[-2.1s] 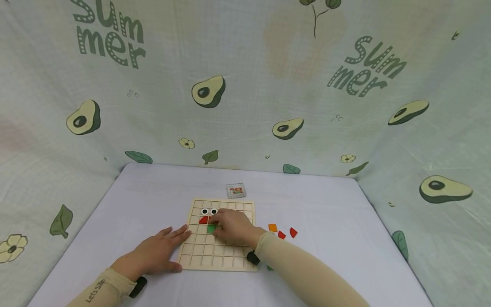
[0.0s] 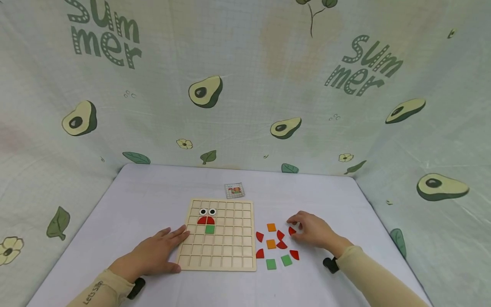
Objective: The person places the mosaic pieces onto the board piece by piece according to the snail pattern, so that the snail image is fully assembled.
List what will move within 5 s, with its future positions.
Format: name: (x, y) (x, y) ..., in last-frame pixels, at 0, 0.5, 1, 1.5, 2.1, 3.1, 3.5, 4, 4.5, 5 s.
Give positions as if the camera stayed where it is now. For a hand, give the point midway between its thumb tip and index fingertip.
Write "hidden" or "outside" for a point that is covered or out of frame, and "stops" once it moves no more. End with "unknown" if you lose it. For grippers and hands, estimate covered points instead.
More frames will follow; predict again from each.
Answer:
red quarter-circle tile: (292, 231) (292, 230) (291, 230) (292, 230) (292, 232) (290, 232) (291, 230) (276, 219) (239, 215) (228, 219)
right hand: (292, 233) (293, 235) (294, 235) (293, 235) (294, 237) (293, 236) (293, 234) (277, 224) (239, 219) (227, 222)

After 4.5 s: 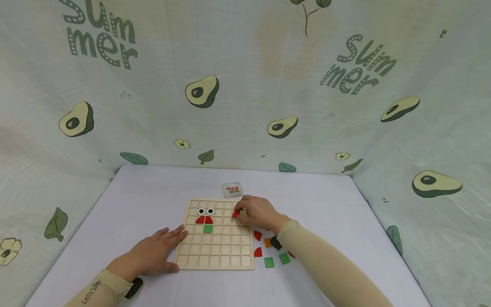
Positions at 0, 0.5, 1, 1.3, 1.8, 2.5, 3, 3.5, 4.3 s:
red quarter-circle tile: (236, 214) (226, 218) (218, 221) stops
right hand: (237, 218) (225, 221) (219, 223) (218, 223) (219, 223) (264, 223) (271, 230) stops

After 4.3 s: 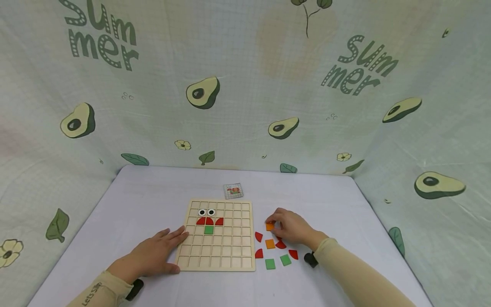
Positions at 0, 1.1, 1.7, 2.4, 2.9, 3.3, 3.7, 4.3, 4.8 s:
orange square tile: (270, 227) (234, 218) (229, 222) stops
right hand: (270, 231) (234, 221) (229, 223) (227, 225) (242, 223) (259, 236) (260, 239) (266, 236) (267, 234)

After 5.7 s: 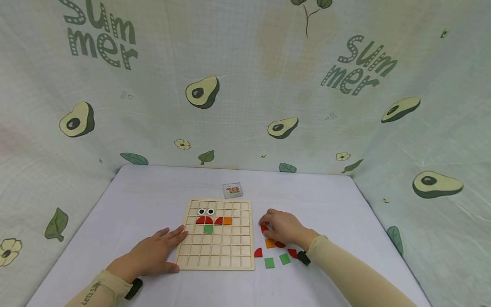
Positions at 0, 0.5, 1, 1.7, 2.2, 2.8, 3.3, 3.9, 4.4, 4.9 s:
red quarter-circle tile: (264, 229) (265, 229) (265, 230) (265, 230) (265, 229) (267, 226) (258, 219) (243, 220) (236, 222) (235, 221)
right hand: (263, 234) (265, 234) (265, 234) (265, 234) (265, 233) (267, 230) (257, 223) (243, 222) (236, 224) (240, 223)

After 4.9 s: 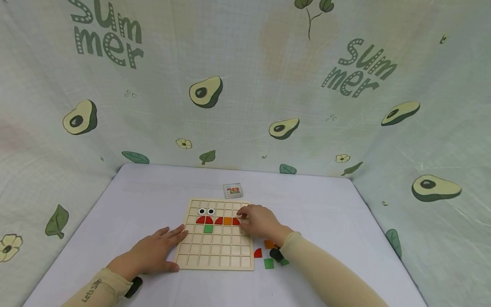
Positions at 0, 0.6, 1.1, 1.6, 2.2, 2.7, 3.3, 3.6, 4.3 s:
right hand: (241, 223) (270, 225) (273, 227) (272, 227) (273, 233) (275, 234) (278, 236) stops

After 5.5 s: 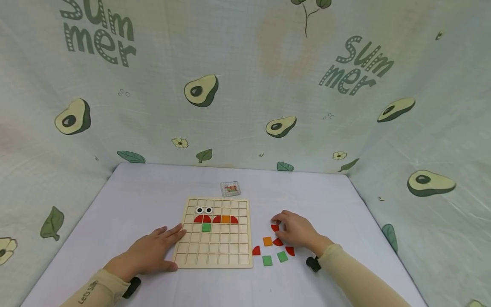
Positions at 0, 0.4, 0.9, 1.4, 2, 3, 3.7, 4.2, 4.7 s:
red quarter-circle tile: (275, 228) (274, 228) (274, 229) (267, 224) (239, 221) (217, 228) stops
right hand: (276, 231) (277, 233) (276, 234) (268, 229) (238, 227) (217, 231) (217, 231) (225, 230) (262, 236)

